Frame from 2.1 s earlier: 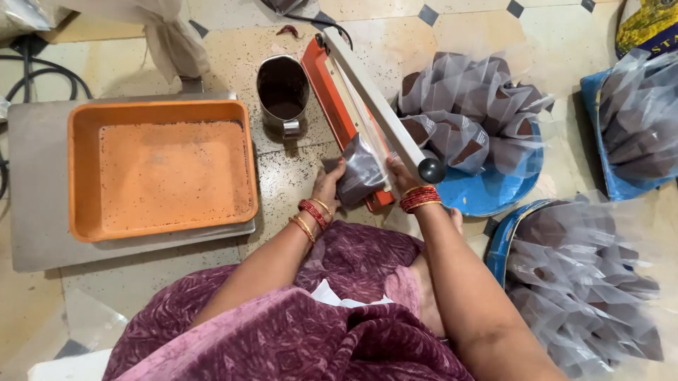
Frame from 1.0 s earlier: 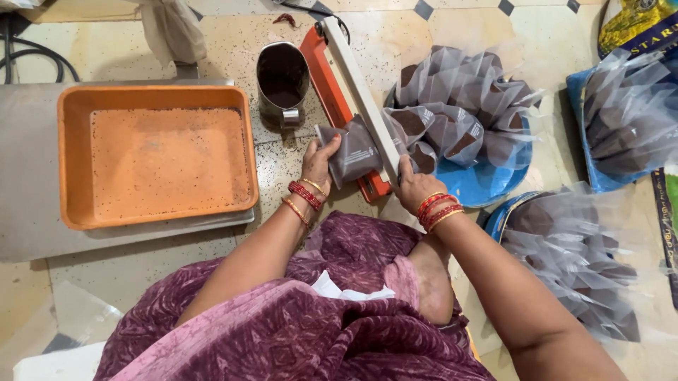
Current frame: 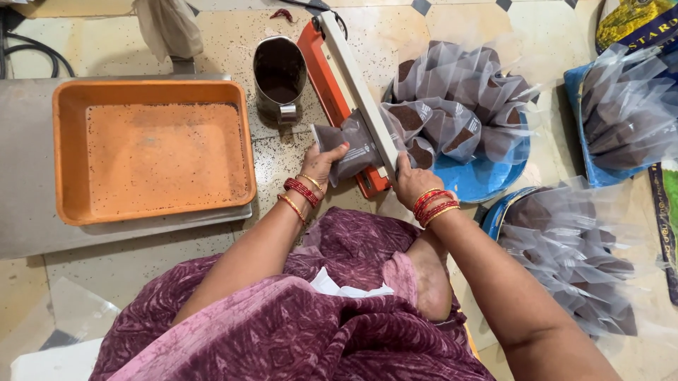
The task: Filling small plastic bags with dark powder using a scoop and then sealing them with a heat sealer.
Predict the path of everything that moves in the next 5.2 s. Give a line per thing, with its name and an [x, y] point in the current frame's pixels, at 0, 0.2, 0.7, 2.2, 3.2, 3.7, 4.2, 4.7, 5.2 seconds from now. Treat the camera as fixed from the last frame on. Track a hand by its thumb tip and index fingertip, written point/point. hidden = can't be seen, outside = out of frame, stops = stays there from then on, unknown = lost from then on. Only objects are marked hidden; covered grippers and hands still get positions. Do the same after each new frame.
small plastic bag of dark powder: [502, 143] [502, 143] [502, 143] [502, 143] [529, 130] [201, 164] [217, 160] [203, 165] [213, 163]
left hand: [346, 146]/[337, 140] [351, 152]/[337, 144] [342, 157]/[334, 144] [296, 187]/[298, 181] [242, 146]/[243, 139] [141, 129]/[189, 129] [142, 128]/[177, 127] [149, 127]/[189, 129] [145, 122]/[191, 130]
right hand: [397, 179]/[406, 152] [390, 179]/[403, 154] [389, 197]/[398, 171] [546, 132]/[539, 117] [597, 73]/[592, 95] [227, 174]/[237, 183] [260, 199]/[265, 189] [215, 156]/[226, 154] [219, 131]/[213, 141]

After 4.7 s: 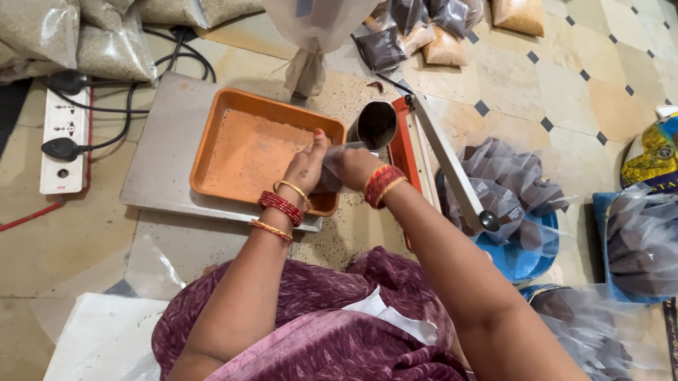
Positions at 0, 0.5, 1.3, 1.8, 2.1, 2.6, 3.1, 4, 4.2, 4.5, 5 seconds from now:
small plastic bag of dark powder: [331, 169] [339, 170] [337, 174] [337, 176] [344, 164] [350, 151] [427, 216] [397, 229] [395, 231] [411, 221] [413, 205]
left hand: [317, 129]/[321, 143] [313, 126]/[319, 144] [286, 122]/[314, 138] [306, 133]/[310, 132] [343, 187]/[328, 181] [338, 168]/[345, 169] [407, 195]/[418, 194] [376, 205]/[372, 214] [377, 208]/[374, 214] [400, 197]/[393, 189] [411, 200]/[399, 197]
right hand: [334, 167]/[337, 169] [344, 150]/[338, 156] [406, 145]/[409, 148] [396, 142]/[394, 145] [412, 201]/[407, 201] [403, 205]/[396, 205] [459, 215]/[429, 193] [418, 232]/[418, 243] [404, 238]/[406, 240] [427, 213]/[426, 216] [439, 205]/[432, 211]

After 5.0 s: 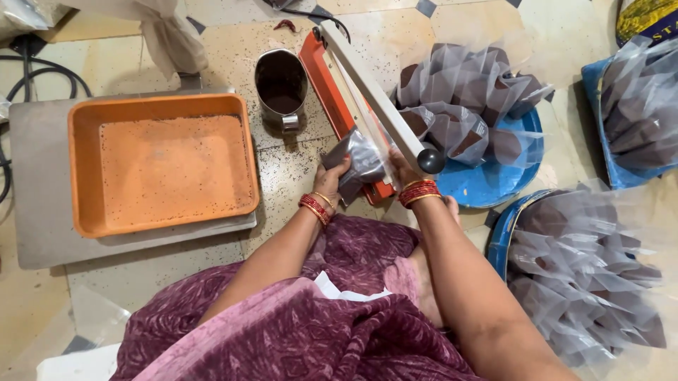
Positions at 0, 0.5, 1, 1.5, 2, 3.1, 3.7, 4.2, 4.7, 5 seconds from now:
heat sealer with white lever arm: [370, 95] [374, 98] [368, 107] [368, 109] [369, 106] [374, 99] stops
small plastic bag of dark powder: [356, 162] [360, 153] [359, 153] [363, 150] [359, 151] [383, 221] hidden hidden hidden hidden
small plastic bag of dark powder: [513, 147] [513, 147] [513, 147] [513, 147] [513, 147] [513, 147] [504, 135] [509, 142] [452, 168] [221, 146]
left hand: [349, 159]/[340, 158] [353, 157]/[341, 153] [353, 153]/[342, 148] [354, 144]/[351, 143] [364, 155]/[359, 147] [326, 205]/[326, 199] [298, 179]/[301, 174] [301, 178]/[304, 172] [215, 141]/[217, 136] [176, 138]/[197, 137]
right hand: [392, 149]/[387, 157] [418, 151]/[427, 149] [375, 172]/[394, 135] [374, 175]/[394, 134] [374, 172]/[394, 134] [382, 202]/[399, 216] [535, 121]/[546, 117] [551, 129]/[549, 127] [537, 78]/[529, 92] [261, 132]/[267, 139]

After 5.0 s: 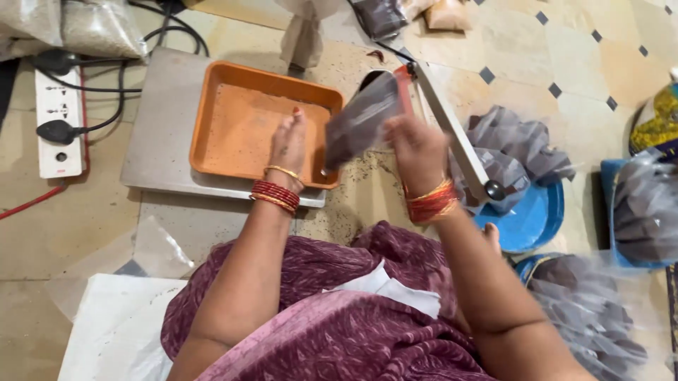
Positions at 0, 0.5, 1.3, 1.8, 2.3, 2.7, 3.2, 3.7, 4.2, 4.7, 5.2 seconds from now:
small plastic bag of dark powder: [360, 122] [324, 122] [323, 119] [356, 123] [407, 143] [411, 158] [409, 148] [409, 146] [412, 146] [409, 147] [391, 131]
left hand: [296, 109]/[304, 115] [297, 103]/[303, 110] [292, 100]/[300, 117] [328, 115]/[337, 119] [365, 138]/[364, 147] [383, 149]/[400, 151] [386, 154]/[396, 167] [388, 156]/[399, 180] [392, 169]/[401, 174] [388, 169]/[396, 175] [355, 135]/[363, 144]
right hand: [390, 120]/[387, 129] [377, 165]/[379, 152] [334, 104]/[331, 106] [393, 105]/[385, 102] [453, 123]/[447, 119] [430, 103]/[430, 113] [418, 86]/[418, 97] [421, 82]/[422, 96] [423, 80]/[423, 94] [434, 85]/[432, 99] [430, 78]/[430, 86]

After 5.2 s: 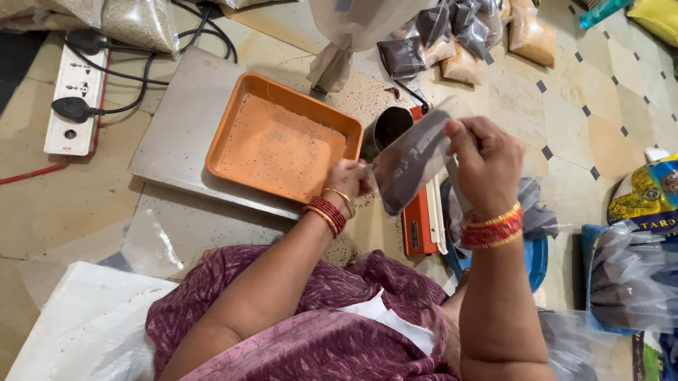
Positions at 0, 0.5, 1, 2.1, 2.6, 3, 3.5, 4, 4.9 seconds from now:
small plastic bag of dark powder: [409, 164] [353, 143] [355, 146] [335, 128] [407, 210] [379, 236] [380, 239] [397, 229] [405, 214]
left hand: [363, 162]/[369, 172] [315, 133]/[322, 138] [317, 134]/[319, 137] [341, 137]/[338, 132] [409, 199]/[404, 191] [362, 216]/[362, 219] [371, 218]/[370, 218] [381, 213]/[360, 215] [400, 208]/[391, 201]
right hand: [453, 121]/[450, 128] [362, 160]/[361, 154] [396, 193]/[394, 185] [389, 205]/[385, 201] [439, 225]/[441, 192] [399, 243]/[402, 244] [392, 252]/[395, 228] [418, 225]/[424, 235] [461, 227]/[469, 210]

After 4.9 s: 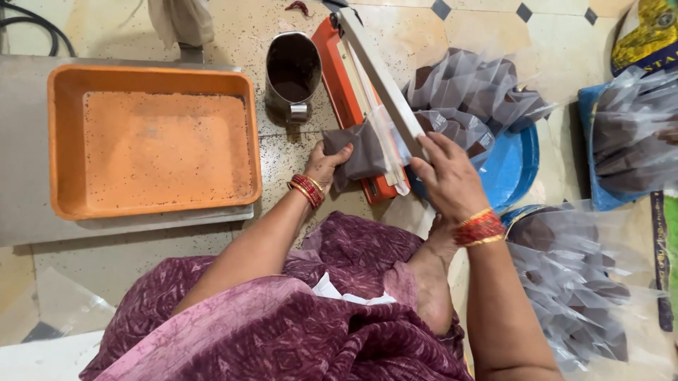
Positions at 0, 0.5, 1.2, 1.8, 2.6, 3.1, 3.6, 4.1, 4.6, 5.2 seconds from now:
heat sealer with white lever arm: [381, 90] [364, 86] [365, 92] [377, 92] [384, 88] stops
small plastic bag of dark powder: [360, 151] [352, 148] [361, 140] [356, 138] [364, 202] hidden hidden hidden hidden hidden
small plastic bag of dark powder: [468, 134] [468, 134] [468, 134] [468, 134] [468, 134] [468, 134] [468, 134] [482, 145] [418, 195] [229, 132]
left hand: [351, 147]/[343, 139] [351, 143]/[342, 134] [351, 132]/[348, 126] [359, 148]/[350, 138] [338, 198]/[339, 196] [309, 168]/[308, 166] [316, 174]/[317, 174] [303, 166]/[305, 167] [233, 116]/[236, 113] [164, 92]/[189, 92]
right hand: [415, 160]/[424, 133] [379, 149]/[394, 120] [396, 134]/[416, 113] [445, 125]/[452, 113] [376, 200]/[383, 212] outside [488, 181]/[487, 163] [497, 151]/[507, 158] [469, 143]/[477, 151] [256, 166]/[261, 155]

